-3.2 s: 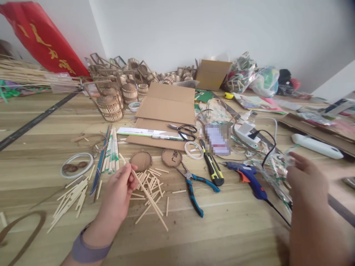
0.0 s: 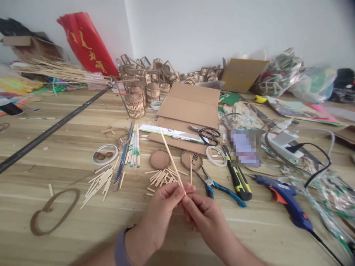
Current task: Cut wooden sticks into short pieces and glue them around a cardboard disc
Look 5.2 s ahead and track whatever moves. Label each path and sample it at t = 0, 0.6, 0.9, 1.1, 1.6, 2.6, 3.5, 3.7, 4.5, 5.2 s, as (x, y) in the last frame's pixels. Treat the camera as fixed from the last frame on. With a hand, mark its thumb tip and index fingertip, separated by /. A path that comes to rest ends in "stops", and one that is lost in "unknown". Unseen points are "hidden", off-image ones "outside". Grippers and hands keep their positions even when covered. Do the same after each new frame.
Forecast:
blue-handled pliers: (216, 188) (216, 188) (210, 192) (213, 195) (228, 186) (203, 204) (204, 210) (203, 210) (201, 206) (200, 207)
long wooden chopstick: (173, 164) (173, 166) (171, 165) (173, 165) (182, 168) (192, 182) (195, 187) stops
short wooden stick piece: (181, 189) (181, 192) (178, 189) (180, 191) (180, 196) (182, 206) (182, 211) (182, 210) (181, 205) (181, 206)
left hand: (187, 185)/(191, 187) (187, 185)/(186, 189) (183, 179)/(183, 186) (186, 182)/(186, 188) (189, 187)/(189, 198) (193, 200)/(188, 214) (195, 207)/(194, 221) (195, 207)/(193, 221) (194, 197)/(192, 214) (192, 198)/(192, 212)
right hand: (182, 195)/(188, 217) (182, 197)/(186, 210) (206, 205)/(211, 177) (212, 204)/(212, 181) (227, 194)/(216, 182) (216, 226)/(191, 210) (221, 238)/(188, 208) (219, 234)/(187, 209) (211, 231)/(188, 211) (214, 233)/(187, 210)

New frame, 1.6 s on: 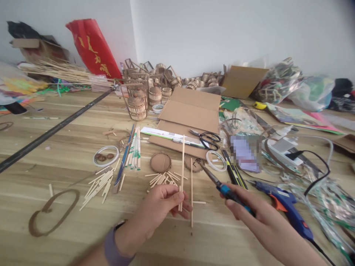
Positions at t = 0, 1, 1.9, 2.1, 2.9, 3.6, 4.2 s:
blue-handled pliers: (227, 191) (203, 209) (203, 215) (203, 215) (201, 211) stops
long wooden chopstick: (183, 172) (192, 186) (195, 191) stops
short wooden stick piece: (180, 199) (181, 211) (182, 215) (182, 215) (180, 209) stops
left hand: (189, 191)/(188, 202) (192, 205)/(188, 219) (195, 211)/(194, 226) (195, 211)/(192, 226) (194, 201)/(192, 219) stops
right hand: (226, 199)/(216, 187) (215, 232)/(190, 215) (221, 245)/(187, 213) (218, 241)/(187, 214) (211, 236)/(187, 215) (213, 239)/(187, 214) (206, 232)/(188, 217)

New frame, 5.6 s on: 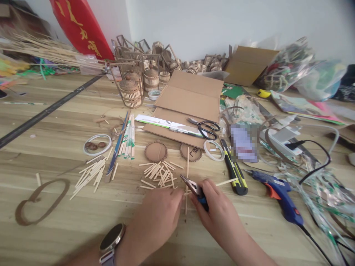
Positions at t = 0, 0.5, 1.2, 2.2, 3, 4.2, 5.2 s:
blue-handled pliers: (199, 194) (199, 194) (202, 195) (203, 199) (207, 203) (200, 200) (197, 207)
long wooden chopstick: (214, 186) (214, 186) (210, 186) (181, 180) (169, 161) (179, 170) (188, 186)
short wooden stick piece: hidden hidden hidden (178, 200) (172, 184) (173, 189) (176, 204)
left hand: (181, 197)/(182, 206) (180, 197)/(182, 205) (176, 180)/(180, 180) (188, 188)/(187, 203) (181, 176)/(181, 189) (181, 183)/(178, 201) (186, 200)/(186, 222)
right hand: (194, 192)/(195, 197) (193, 191)/(196, 199) (195, 196)/(192, 194) (183, 207)/(191, 188) (198, 204)/(191, 202) (204, 222)/(193, 213) (207, 232)/(189, 217)

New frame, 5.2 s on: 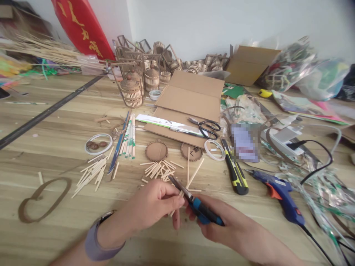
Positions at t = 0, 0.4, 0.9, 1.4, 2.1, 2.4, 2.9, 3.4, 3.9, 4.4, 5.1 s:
blue-handled pliers: (197, 206) (198, 207) (198, 208) (198, 206) (197, 206) (196, 201) (223, 190) (196, 194) (195, 195) (204, 195) (199, 204)
long wooden chopstick: (188, 185) (189, 187) (189, 187) (188, 186) (188, 185) (189, 181) (189, 179) (194, 191) (195, 195) (197, 192) (187, 202)
left hand: (186, 199)/(186, 221) (185, 201)/(187, 223) (184, 200)/(180, 226) (188, 195)/(187, 216) (190, 192)/(185, 212) (186, 189)/(184, 205) (177, 190)/(177, 201) (178, 197)/(185, 199) (171, 201)/(178, 205) (183, 200)/(183, 210) (183, 193)/(182, 207)
right hand: (207, 231)/(189, 215) (208, 234)/(188, 214) (204, 227)/(189, 218) (203, 229)/(187, 213) (201, 226)/(189, 216) (195, 220)/(187, 210) (204, 187)/(204, 190) (193, 194)/(192, 198) (192, 198)/(192, 202) (192, 195)/(194, 203) (192, 207)/(189, 198)

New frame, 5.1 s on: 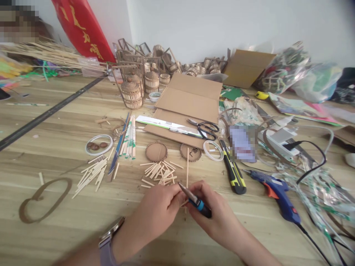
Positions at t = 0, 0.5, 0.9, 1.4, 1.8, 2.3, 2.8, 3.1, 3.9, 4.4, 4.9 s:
blue-handled pliers: (198, 203) (192, 215) (196, 205) (196, 199) (207, 199) (202, 208) stops
long wooden chopstick: (186, 201) (190, 200) (187, 191) (184, 181) (179, 177) (182, 186) (187, 192) (188, 195) (191, 194) stops
short wooden stick piece: hidden hidden hidden hidden (175, 187) (177, 194) (182, 200) (183, 201) (184, 202) (184, 198) (184, 198)
left hand: (183, 193)/(182, 207) (190, 209)/(188, 226) (189, 200)/(189, 212) (189, 191)/(194, 200) (186, 184)/(183, 196) (187, 194)/(184, 205) (192, 206)/(188, 220) (193, 207)/(191, 223) (191, 210)/(183, 221) (191, 198)/(190, 216) (192, 196)/(190, 214)
right hand: (191, 206)/(188, 198) (192, 219)/(182, 194) (189, 207)/(185, 183) (184, 201)/(188, 181) (196, 197)/(188, 198) (193, 215)/(190, 218) (190, 221)/(193, 223) (191, 224)/(194, 224) (189, 220)/(192, 219) (187, 217)/(193, 219) (191, 223)/(193, 220)

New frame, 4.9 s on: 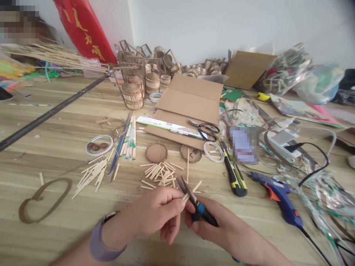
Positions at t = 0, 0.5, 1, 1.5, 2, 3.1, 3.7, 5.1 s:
blue-handled pliers: (200, 209) (199, 210) (215, 186) (197, 193) (203, 194) (203, 197) (191, 177) (199, 191)
long wooden chopstick: (191, 194) (192, 194) (183, 176) (187, 195) (188, 198) (186, 195) hidden hidden
long wooden chopstick: (187, 185) (187, 185) (187, 185) (187, 185) (187, 185) (187, 185) (187, 185) (175, 165)
short wooden stick piece: (184, 199) (185, 200) (176, 184) hidden hidden (183, 197) hidden hidden
left hand: (192, 198)/(189, 216) (189, 202)/(185, 222) (178, 186)/(179, 201) (181, 198)/(184, 202) unknown
right hand: (191, 225)/(193, 222) (193, 222)/(194, 218) (203, 187)/(200, 187) (196, 194)/(194, 194) (196, 193)/(197, 200) (191, 199)/(190, 190) (189, 182)/(191, 181) (181, 199)/(185, 188)

